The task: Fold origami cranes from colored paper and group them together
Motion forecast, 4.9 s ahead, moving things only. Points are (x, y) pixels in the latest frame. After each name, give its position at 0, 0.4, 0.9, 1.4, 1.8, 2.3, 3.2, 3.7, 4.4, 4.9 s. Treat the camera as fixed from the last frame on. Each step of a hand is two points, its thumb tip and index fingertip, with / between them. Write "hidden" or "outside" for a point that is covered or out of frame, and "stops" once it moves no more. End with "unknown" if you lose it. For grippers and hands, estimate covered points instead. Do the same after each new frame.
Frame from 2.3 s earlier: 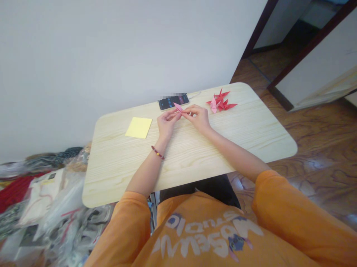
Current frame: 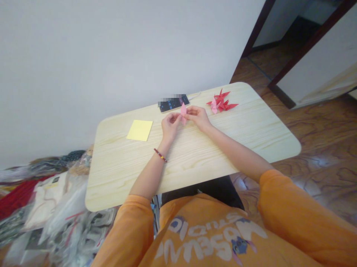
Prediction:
right hand: (181, 115)/(185, 112) (183, 115)/(186, 113) (183, 113)/(187, 110) (186, 109)/(186, 106) (189, 110)/(186, 111) (185, 115)/(184, 116) (183, 115)/(182, 115) (185, 116)/(184, 118) (184, 117)/(179, 119) (183, 116)/(178, 118)

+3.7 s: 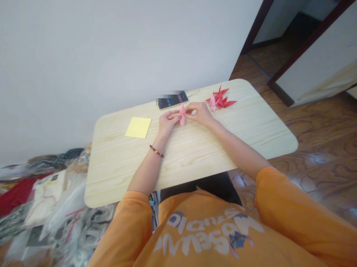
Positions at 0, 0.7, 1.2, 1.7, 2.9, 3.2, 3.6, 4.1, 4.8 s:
left hand: (182, 116)/(181, 112) (179, 115)/(179, 111) (176, 111)/(177, 109) (180, 114)/(177, 110) stops

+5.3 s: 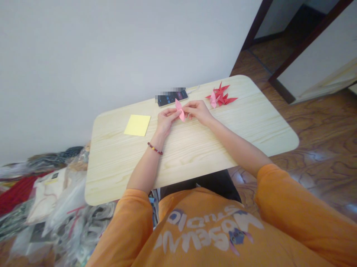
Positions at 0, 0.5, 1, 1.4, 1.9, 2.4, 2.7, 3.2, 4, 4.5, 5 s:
right hand: (180, 109)/(183, 111) (180, 111)/(182, 111) (180, 112)/(185, 111) (182, 109)/(186, 109) (181, 110)/(187, 112) (181, 108)/(185, 110) (181, 109)/(186, 112) (180, 112)/(186, 110) stops

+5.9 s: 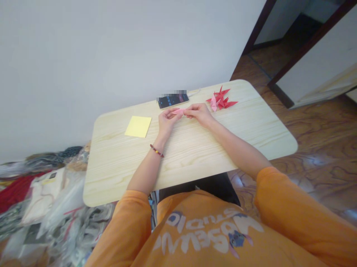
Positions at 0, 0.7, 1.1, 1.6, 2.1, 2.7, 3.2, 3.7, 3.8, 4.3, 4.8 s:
left hand: (183, 114)/(179, 110) (181, 112)/(178, 110) (180, 112)/(178, 110) (176, 111)/(178, 108) (179, 111)/(180, 109) (183, 115)/(179, 110) (184, 114)/(179, 111) (182, 112)/(181, 112) (182, 112)/(181, 112) (183, 112)/(182, 110) (184, 111)/(180, 102)

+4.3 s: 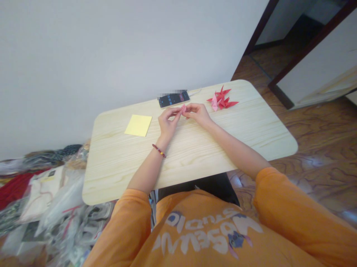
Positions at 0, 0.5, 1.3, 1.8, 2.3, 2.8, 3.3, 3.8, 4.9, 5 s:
left hand: (184, 111)/(183, 110) (185, 110)/(181, 101) (182, 110)/(180, 111) (181, 111)/(178, 113) (179, 109)/(178, 111) (180, 108)/(179, 107) (176, 106)/(179, 108) (181, 109)/(181, 110) stops

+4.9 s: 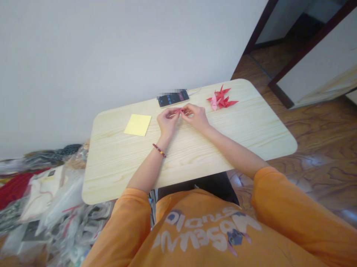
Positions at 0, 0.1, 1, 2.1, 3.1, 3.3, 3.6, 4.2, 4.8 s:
right hand: (181, 113)/(181, 113) (181, 113)/(181, 114) (181, 110)/(183, 110) (183, 108)/(185, 107) (183, 111)/(187, 107) (185, 110)/(188, 106) (185, 111)/(189, 108) (187, 112)/(189, 109) (186, 111)/(192, 106)

